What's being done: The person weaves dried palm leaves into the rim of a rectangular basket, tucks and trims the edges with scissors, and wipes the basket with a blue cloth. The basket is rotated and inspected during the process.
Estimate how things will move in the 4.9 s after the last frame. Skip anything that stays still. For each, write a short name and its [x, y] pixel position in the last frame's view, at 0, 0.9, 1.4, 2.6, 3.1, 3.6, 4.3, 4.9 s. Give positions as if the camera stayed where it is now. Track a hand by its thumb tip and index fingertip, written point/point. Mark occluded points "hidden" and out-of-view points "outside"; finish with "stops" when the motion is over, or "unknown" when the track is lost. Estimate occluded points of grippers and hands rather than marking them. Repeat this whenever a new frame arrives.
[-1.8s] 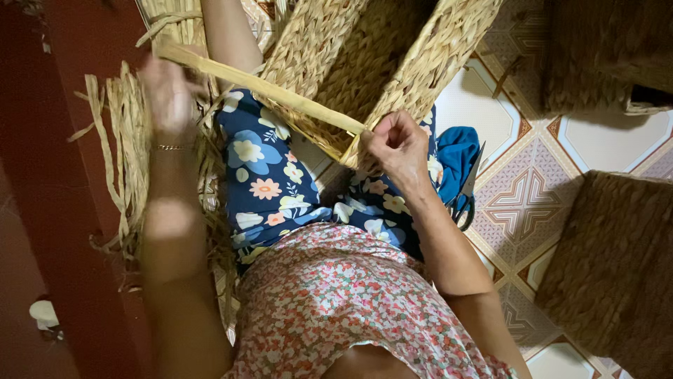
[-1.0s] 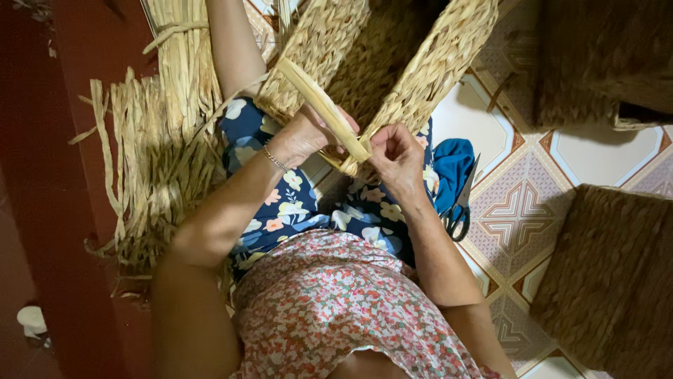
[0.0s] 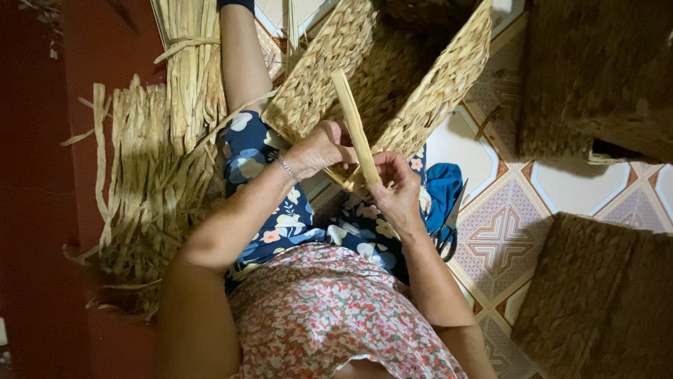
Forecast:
dried palm leaf strip: [352, 121] [336, 117] [393, 203] [380, 194] [328, 158] [270, 105] [304, 115] [307, 126]
left hand: [360, 158]/[359, 155] [353, 153]/[361, 153] [358, 159]/[363, 147] [370, 176]/[362, 163] [336, 134]/[337, 150] [215, 74]/[189, 61] [286, 123]/[296, 122] [352, 160]/[345, 150]
right hand: [366, 173]/[372, 166] [374, 168]/[377, 166] [440, 264]/[439, 267] [382, 206]/[382, 212] [387, 162]/[386, 154] [364, 165]/[375, 169] [361, 167]/[374, 171] [360, 168]/[369, 170]

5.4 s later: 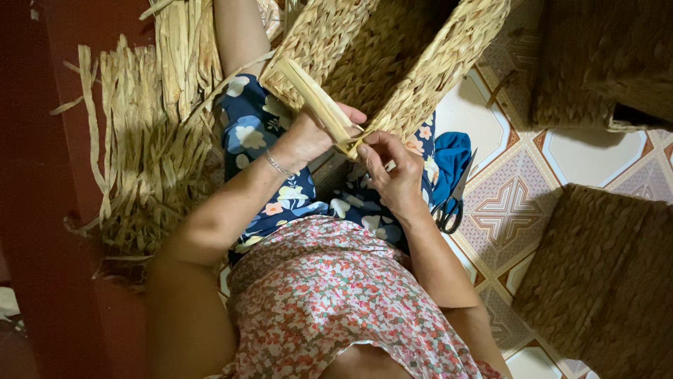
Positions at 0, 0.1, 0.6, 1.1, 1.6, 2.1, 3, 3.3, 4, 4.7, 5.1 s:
rectangular woven basket: [382, 55] [383, 56] [401, 55] [415, 59] [402, 66] [430, 56] [418, 45] [429, 50] [434, 48] stops
dried palm leaf strip: [312, 97] [314, 95] [320, 101] [353, 126] [397, 206] [414, 204] [404, 205] [417, 199] [420, 199] stops
left hand: [354, 133]/[357, 122] [354, 131]/[359, 121] [350, 132]/[357, 131] [364, 147]/[374, 133] [366, 157]/[367, 133] [369, 151]/[371, 142] [356, 147]/[358, 141] [372, 144]/[372, 137] [375, 146]/[378, 137] [369, 153]/[369, 144] [372, 154]/[371, 145]
right hand: [363, 148]/[369, 141] [364, 149]/[369, 143] [374, 148]/[380, 148] [395, 184]/[399, 176] [429, 269]/[430, 269] [471, 178]/[477, 169] [461, 124]/[473, 120] [492, 145]/[491, 149] [453, 121]/[465, 101] [457, 112]/[469, 93] [449, 117]/[461, 96]

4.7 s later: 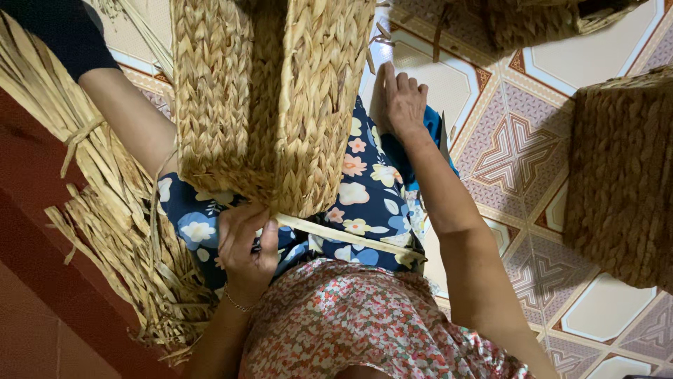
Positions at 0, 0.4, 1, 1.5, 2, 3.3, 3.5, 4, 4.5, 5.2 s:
rectangular woven basket: [270, 93] [269, 93] [271, 94] [268, 98] [279, 94] [242, 116] [246, 114] [243, 114] [241, 115] [233, 123]
dried palm leaf strip: [347, 237] [348, 239] [348, 239] [345, 232] [316, 222] [176, 206] [163, 197] [224, 193] [234, 180] [230, 178]
left hand: [272, 221]/[266, 215] [273, 222]/[267, 216] [274, 220]/[267, 215] [272, 213]/[263, 206] [295, 216]/[278, 200] [124, 195]/[88, 187] [130, 199]/[100, 194] [237, 201]/[232, 191] [266, 195]/[257, 184] [269, 196]/[266, 176]
right hand: [388, 87]/[389, 63] [386, 95]/[386, 68] [397, 86]/[399, 89] [415, 100]/[435, 89] [326, 245]/[331, 240] [277, 196]/[292, 195] [278, 189]/[297, 189] [279, 191]/[295, 188] [276, 195]/[292, 189] [268, 210]/[273, 207]

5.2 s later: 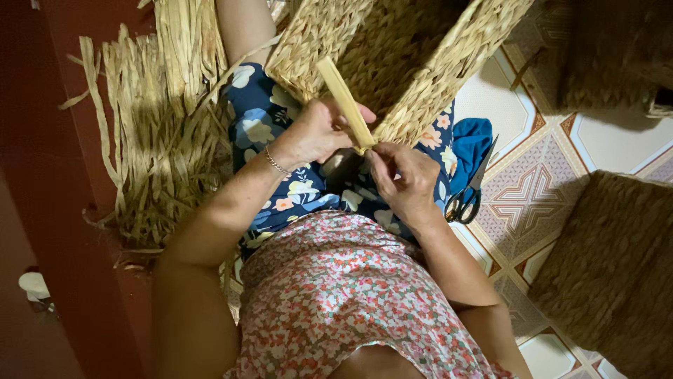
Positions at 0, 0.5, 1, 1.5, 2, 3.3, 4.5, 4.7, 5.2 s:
rectangular woven basket: [391, 51] [386, 49] [382, 53] [381, 61] [386, 57] [429, 53] [420, 27] [426, 22] [424, 16]
dried palm leaf strip: [343, 100] [391, 162] [392, 171] [374, 176] [384, 159] [476, 112] [527, 3] [517, 16] [541, 30]
left hand: [365, 139]/[374, 118] [349, 136]/[360, 126] [361, 138]/[361, 130] [360, 149]/[358, 133] [345, 125]/[339, 112] [480, 121]/[487, 101] [486, 22]/[498, 11] [514, 71]/[520, 50] [513, 83]/[518, 63]
right hand: [370, 151]/[379, 150] [441, 200]/[444, 206] [414, 202]/[418, 177] [370, 186]/[384, 200] [376, 174]/[419, 130] [441, 211]/[451, 197] [515, 95]/[536, 86] [516, 94]/[540, 85] [509, 100]/[532, 96]

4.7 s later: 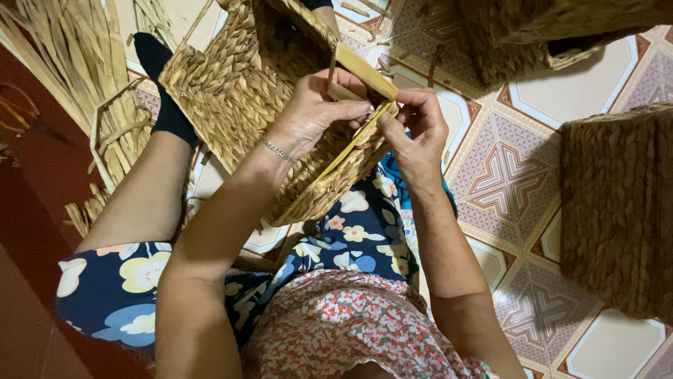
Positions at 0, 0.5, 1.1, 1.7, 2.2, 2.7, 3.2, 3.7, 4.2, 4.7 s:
rectangular woven basket: [280, 103] [279, 99] [275, 100] [282, 103] [272, 95] [273, 98] [264, 98] [293, 103] [279, 101] [276, 95]
dried palm leaf strip: [352, 61] [379, 60] [400, 55] [387, 172] [390, 182] [378, 204] [307, 58] [344, 73] [367, 94] [343, 100]
left hand: [364, 104]/[363, 85] [378, 108]/[373, 92] [378, 120]/[372, 96] [375, 124]/[376, 116] [372, 127]/[364, 127] [385, 133]/[387, 114] [292, 41]/[257, 15] [289, 48]/[289, 49] [368, 116]/[361, 88] [369, 111]/[370, 104]
right hand: [381, 116]/[395, 101] [380, 122]/[395, 111] [390, 130]/[403, 136] [392, 236]/[400, 222] [383, 150]/[391, 170] [393, 181]/[386, 194] [381, 123]/[391, 106] [397, 116]/[408, 105] [383, 120]/[394, 106] [380, 121]/[398, 103]

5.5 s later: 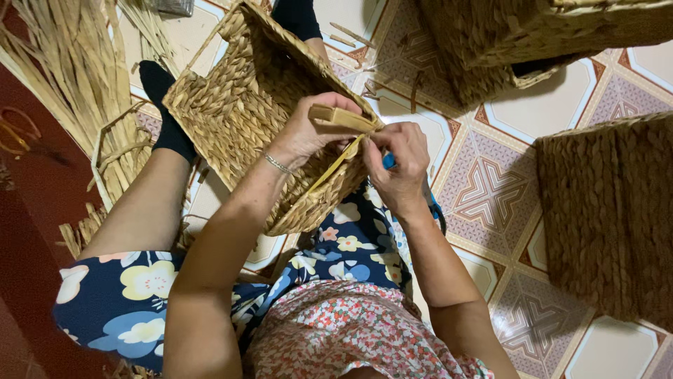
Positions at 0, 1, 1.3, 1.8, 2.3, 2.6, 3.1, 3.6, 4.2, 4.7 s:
dried palm leaf strip: [336, 116] [375, 164] [375, 160] [365, 161] [360, 175] [286, 143] [296, 125] [313, 121] [329, 144] [334, 139]
left hand: [358, 130]/[358, 114] [360, 149]/[362, 139] [356, 155]/[356, 145] [358, 155]/[349, 154] [349, 172]/[354, 143] [328, 133]/[335, 129] [268, 100]/[227, 64] [292, 113]/[308, 112] [350, 144]/[349, 138] [352, 144]/[350, 139]
right hand: [367, 140]/[377, 139] [383, 214]/[385, 194] [398, 162]/[403, 155] [360, 174]/[367, 187] [354, 199]/[367, 209] [377, 161]/[378, 150] [360, 148]/[379, 118] [361, 149]/[381, 120] [363, 153]/[380, 122] [360, 161]/[368, 156]

